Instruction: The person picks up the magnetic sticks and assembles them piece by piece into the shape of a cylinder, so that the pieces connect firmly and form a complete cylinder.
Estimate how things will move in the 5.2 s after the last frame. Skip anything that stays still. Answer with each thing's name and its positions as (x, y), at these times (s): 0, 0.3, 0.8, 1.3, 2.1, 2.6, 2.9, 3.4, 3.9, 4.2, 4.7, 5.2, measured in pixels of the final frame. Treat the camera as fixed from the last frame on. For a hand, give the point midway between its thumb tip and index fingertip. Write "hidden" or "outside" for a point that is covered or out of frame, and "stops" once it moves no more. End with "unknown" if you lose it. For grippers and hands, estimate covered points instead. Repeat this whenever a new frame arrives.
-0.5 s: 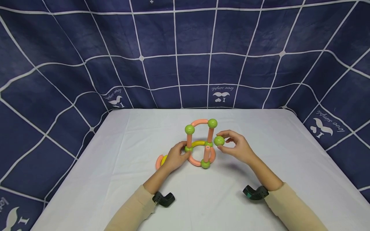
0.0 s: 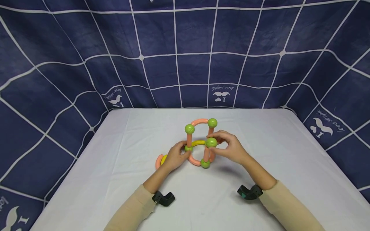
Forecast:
green magnetic ball: (211, 143) (210, 143) (210, 143) (210, 143) (209, 145) (204, 146) stops
left hand: (188, 148) (188, 148) (188, 148) (188, 148) (190, 147) (191, 145) (191, 144) (183, 146) (165, 152) (165, 157) (166, 161) (169, 161)
right hand: (207, 145) (205, 145) (210, 149) (211, 144) (211, 147) (213, 150) stops

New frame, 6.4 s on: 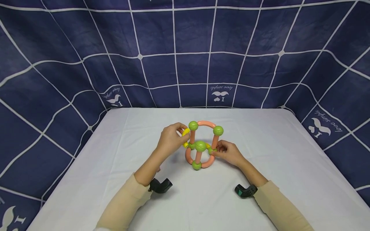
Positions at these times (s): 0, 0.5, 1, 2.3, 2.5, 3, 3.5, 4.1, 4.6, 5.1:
green magnetic ball: (200, 146) (200, 146) (200, 146) (200, 146) (199, 147) (198, 147) (191, 139) (186, 134) (186, 132) (187, 129)
yellow curved magnetic stick: (184, 136) (187, 136) (190, 136) (189, 137) (189, 137) (188, 136) (189, 127) (190, 123) (192, 121) (196, 121)
left hand: (186, 133) (188, 132) (189, 132) (191, 157) (195, 162) (198, 165) (191, 156) (188, 151) (187, 150) (189, 147)
right hand: (212, 152) (212, 152) (212, 152) (211, 151) (211, 149) (211, 149) (211, 152) (209, 155) (207, 158) (204, 163)

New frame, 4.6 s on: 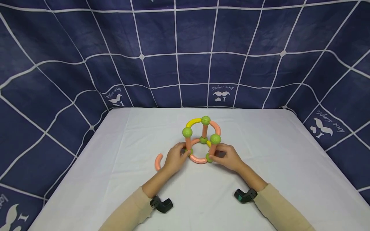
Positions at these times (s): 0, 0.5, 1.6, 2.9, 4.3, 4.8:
green magnetic ball: (187, 132) (188, 129) (193, 126) stops
yellow curved magnetic stick: (193, 121) (198, 121) (206, 122) stops
pink curved magnetic stick: (157, 162) (157, 162) (157, 162) (159, 162) (177, 148) (183, 144)
left hand: (188, 150) (190, 147) (194, 143) (157, 157) (178, 144) (184, 140)
right hand: (208, 158) (205, 162) (203, 166) (218, 149) stops

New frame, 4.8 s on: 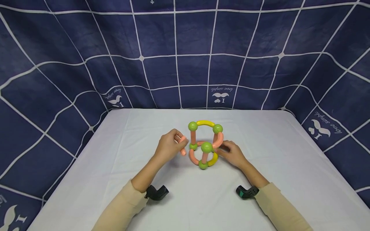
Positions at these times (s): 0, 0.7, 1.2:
pink curved magnetic stick: (183, 145) (190, 138) (193, 138)
left hand: (183, 141) (189, 133) (190, 133)

